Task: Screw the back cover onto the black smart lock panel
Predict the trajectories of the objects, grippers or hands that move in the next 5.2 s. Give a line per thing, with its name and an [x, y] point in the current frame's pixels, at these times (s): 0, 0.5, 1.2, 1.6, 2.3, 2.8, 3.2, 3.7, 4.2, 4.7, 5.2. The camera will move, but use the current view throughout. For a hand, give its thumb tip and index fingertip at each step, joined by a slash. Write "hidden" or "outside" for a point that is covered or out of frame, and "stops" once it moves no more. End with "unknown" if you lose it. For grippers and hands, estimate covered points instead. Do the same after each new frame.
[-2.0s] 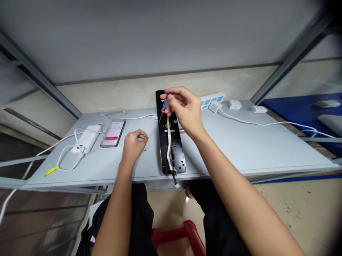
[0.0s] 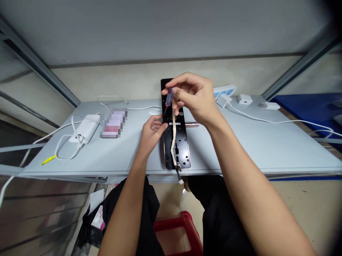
purple-handled screwdriver: [168, 101] [168, 102] [168, 104] [170, 102] [171, 103] [171, 105] [171, 103] [172, 105] [178, 101] [206, 90] [218, 137]
left hand: [170, 124]/[164, 119] [169, 124]/[164, 119] [169, 125]/[164, 119] [168, 125]/[164, 119] [168, 125]/[164, 119] [168, 124]/[164, 119] [168, 125]/[164, 119] [164, 121]/[163, 117] [164, 115]/[165, 116] [157, 115]/[157, 115] [138, 136]/[137, 136]
right hand: [166, 87]/[169, 88] [164, 90]/[171, 87] [159, 90]/[170, 87] [167, 92]/[176, 90] [162, 94]/[166, 91] [160, 92]/[174, 89] [162, 91]/[172, 91] [158, 89]/[174, 87] [161, 88]/[164, 87] [207, 59]/[201, 67] [210, 123]/[215, 119]

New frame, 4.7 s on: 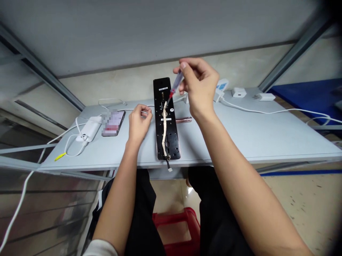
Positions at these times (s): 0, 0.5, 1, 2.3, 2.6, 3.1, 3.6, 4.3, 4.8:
purple-handled screwdriver: [175, 86] [209, 129] hidden [209, 125] stops
black back cover plate: [166, 119] [166, 119] [166, 119] [160, 113] [152, 114] hidden [330, 207] [261, 151] [244, 140]
left hand: [150, 112]/[150, 113] [134, 133]/[134, 133] [133, 138]/[136, 136] [149, 123]/[155, 120] [148, 123]/[153, 119] [158, 127]/[162, 117] [161, 135]/[173, 126] [166, 133]/[178, 129] [163, 129]/[174, 121]
right hand: [179, 60]/[179, 67] [203, 118]/[208, 114] [207, 119]/[213, 112] [163, 82]/[162, 86] [161, 75]/[159, 82] [165, 63]/[151, 84] outside/[332, 99] [253, 122]/[245, 124] [226, 117]/[224, 120]

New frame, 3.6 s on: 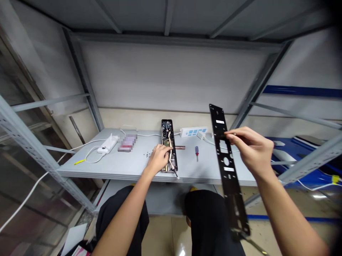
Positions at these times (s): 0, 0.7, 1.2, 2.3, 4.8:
black back cover plate: [227, 165] [226, 169] [220, 166] stops
small brass metal plate: hidden hidden [168, 149] [168, 144] [149, 139]
left hand: [166, 154]/[174, 149] [169, 152]/[177, 151] [168, 149]/[175, 145] [167, 149]/[169, 138] [153, 139]/[150, 139]
right hand: [228, 134]/[225, 136] [220, 151]/[217, 153] [208, 149]/[207, 152] [174, 150]/[173, 145] [186, 139]/[185, 139]

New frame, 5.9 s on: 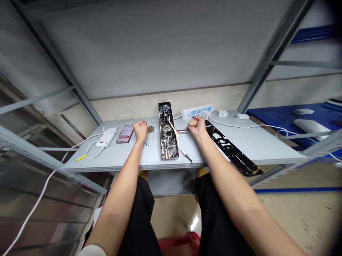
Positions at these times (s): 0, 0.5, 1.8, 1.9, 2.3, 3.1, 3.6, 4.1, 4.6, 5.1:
left hand: [146, 124]/[140, 128] [145, 126]/[137, 130] [163, 124]/[158, 118] [165, 125]/[158, 118] stops

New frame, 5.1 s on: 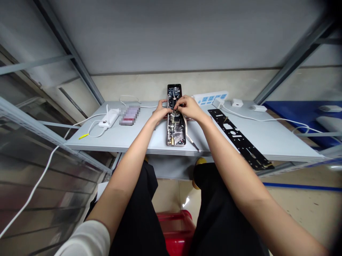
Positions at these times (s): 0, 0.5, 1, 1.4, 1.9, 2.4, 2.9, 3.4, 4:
small brass metal plate: hidden hidden [158, 115] [157, 113] [156, 112] [177, 107] [177, 110] stops
cream-colored lock cable: [186, 128] [186, 128] [186, 128] [186, 128] [186, 123] [196, 112] [197, 111] [194, 116] [186, 119]
left hand: [172, 112]/[168, 101] [172, 112]/[168, 101] [161, 107]/[162, 103] [156, 113]/[156, 109] [154, 109]/[155, 110] [173, 107]/[174, 105] [177, 111]/[178, 109] [177, 112]/[178, 110] [176, 116]/[177, 110]
right hand: [178, 108]/[173, 109] [178, 109]/[174, 109] [184, 107]/[178, 104] [191, 109]/[188, 108] [182, 118]/[186, 118] [191, 109]/[192, 114] [193, 108]/[194, 113] [189, 113]/[189, 116] [197, 111]/[196, 112]

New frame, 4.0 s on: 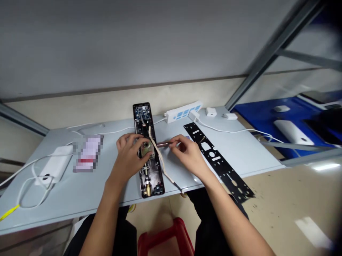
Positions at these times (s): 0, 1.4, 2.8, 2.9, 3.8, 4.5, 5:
black back cover plate: [216, 159] [212, 157] [195, 181] [190, 183] [173, 166] [147, 150] [147, 150]
cream-colored lock cable: [160, 158] [165, 157] [163, 167] [165, 172] [167, 167] [149, 169] [149, 169]
left hand: [149, 151]/[149, 143] [188, 184]/[192, 185] [185, 178]/[187, 182] [184, 176]/[182, 178] [153, 156]/[156, 154] [145, 148]/[144, 143] [143, 146]/[142, 139]
right hand: [172, 147]/[171, 146] [220, 189]/[230, 166] [189, 247]/[200, 199] [186, 245]/[196, 197] [168, 215]/[182, 178] [144, 179]/[162, 154] [164, 179]/[159, 163]

